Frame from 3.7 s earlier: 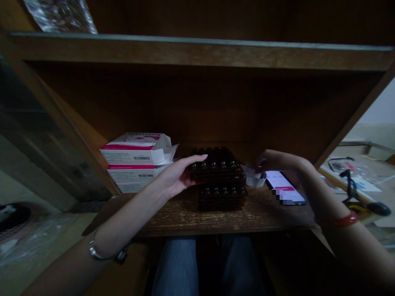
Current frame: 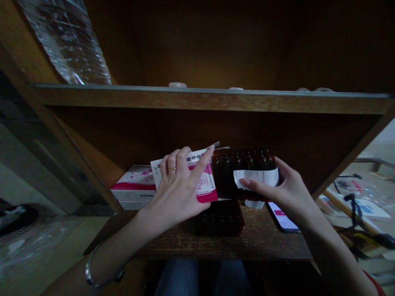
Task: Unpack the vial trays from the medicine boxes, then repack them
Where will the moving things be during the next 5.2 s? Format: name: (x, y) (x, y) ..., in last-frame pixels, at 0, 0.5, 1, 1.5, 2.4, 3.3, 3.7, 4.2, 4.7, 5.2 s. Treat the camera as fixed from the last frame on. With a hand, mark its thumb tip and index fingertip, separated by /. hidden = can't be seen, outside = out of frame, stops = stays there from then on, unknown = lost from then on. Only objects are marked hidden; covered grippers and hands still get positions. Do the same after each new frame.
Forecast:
bundle of brown vial trays: (220, 213) (220, 213) (220, 213) (220, 213) (220, 213) (220, 213) (220, 213) (220, 211) (220, 200) (220, 192)
pink and white medicine box: (185, 177) (201, 182) (205, 183) (201, 179) (213, 187) (216, 174) stops
folded white leaflet: (256, 178) (246, 179) (242, 185) hidden hidden hidden hidden hidden hidden hidden
left hand: (211, 196)/(212, 149) (222, 201)/(224, 154) (225, 199)/(227, 153) (222, 195)/(215, 145) (231, 201)/(233, 155) (210, 166)/(214, 170) (210, 174)/(206, 167) (214, 231)/(218, 195) (217, 216)/(215, 190) (210, 204)/(214, 179)
right hand: (241, 181)/(250, 165) (233, 178)/(240, 164) (248, 178)/(245, 155) (236, 191)/(225, 181) (236, 186)/(235, 158) (218, 167)/(216, 172) (223, 170)/(218, 165) (236, 233)/(216, 193) (231, 213)/(217, 189) (232, 211)/(228, 171)

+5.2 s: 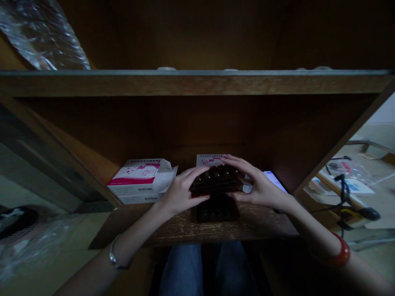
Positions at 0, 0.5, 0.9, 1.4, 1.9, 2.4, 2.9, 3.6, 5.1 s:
bundle of brown vial trays: (217, 180) (224, 163) (223, 160) (217, 166) (217, 168) (218, 169) (214, 163) (213, 171) (202, 163)
left hand: (208, 193)/(211, 169) (207, 173)/(191, 141) (213, 174)/(208, 158) (206, 181)/(199, 158) (195, 178)/(202, 167) (192, 165)/(199, 156) (209, 187)/(199, 158) (194, 179)/(202, 170) (197, 162)/(194, 157)
right hand: (230, 198)/(224, 160) (231, 161)/(229, 162) (230, 162)/(228, 156) (226, 182)/(223, 154) (244, 157)/(224, 160) (227, 164)/(224, 158) (225, 181)/(225, 154) (232, 188)/(222, 150) (257, 187)/(253, 189)

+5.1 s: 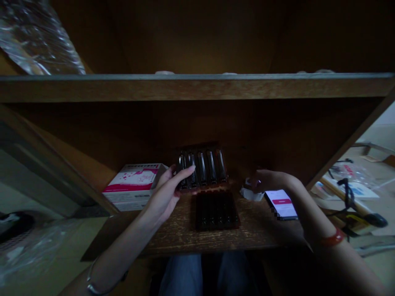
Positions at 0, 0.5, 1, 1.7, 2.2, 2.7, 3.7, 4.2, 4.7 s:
bundle of brown vial trays: (201, 168) (202, 169) (207, 175) (210, 176) (213, 178) (218, 171) (225, 171) (230, 176) (227, 171)
pink and white medicine box: (133, 183) (133, 183) (133, 183) (133, 183) (133, 183) (139, 184) (172, 178) (185, 186) (190, 181)
folded white leaflet: (252, 189) (250, 181) (247, 169) (223, 171) (226, 175) (230, 168) (233, 173) (231, 175) (227, 168)
left hand: (196, 168)/(193, 163) (199, 170)/(194, 164) (204, 175)/(199, 169) (205, 176)/(199, 172) (211, 189)/(205, 171) (155, 193)/(159, 162) (201, 189)/(201, 152) (215, 197)/(214, 157) (218, 190)/(215, 148)

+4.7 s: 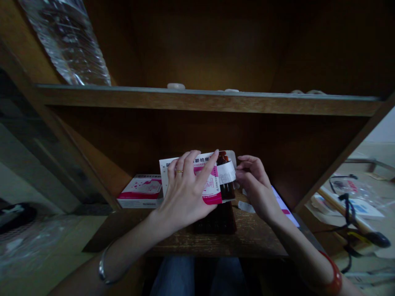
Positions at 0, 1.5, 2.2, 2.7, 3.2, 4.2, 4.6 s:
pink and white medicine box: (191, 180) (195, 187) (194, 186) (200, 186) (207, 184) (211, 167) (212, 167)
left hand: (216, 193)/(216, 154) (220, 203)/(224, 162) (218, 203)/(213, 163) (224, 203)/(224, 160) (228, 201)/(230, 157) (209, 167)/(208, 160) (202, 191)/(195, 184)
right hand: (237, 171)/(234, 159) (224, 189)/(218, 178) (228, 192)/(236, 146) (234, 175)/(231, 158) (227, 182)/(233, 156) unknown

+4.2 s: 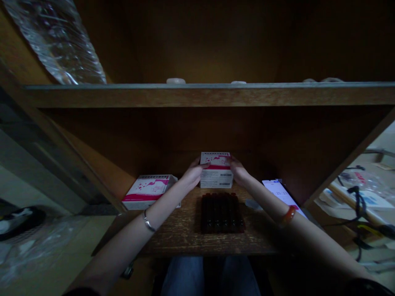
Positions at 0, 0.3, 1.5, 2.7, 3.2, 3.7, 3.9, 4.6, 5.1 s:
bundle of brown vial trays: (222, 213) (222, 213) (219, 162) (221, 174) (220, 170) (217, 168) (218, 170) (220, 173) (206, 165)
left hand: (214, 164)/(212, 157) (208, 190)/(200, 182) (211, 167)/(198, 143) (202, 180)/(203, 157) (216, 182)/(213, 166) (206, 181)/(201, 160) (206, 183)/(205, 166) (212, 174)/(215, 170) (199, 162)/(200, 158)

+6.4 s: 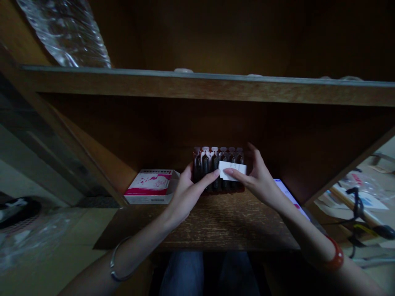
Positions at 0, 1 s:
bundle of brown vial trays: (219, 169) (232, 166)
folded white leaflet: (233, 171) (251, 165)
left hand: (219, 172)/(212, 159) (169, 207)/(176, 164)
right hand: (226, 171)/(236, 149) (233, 163)/(232, 162)

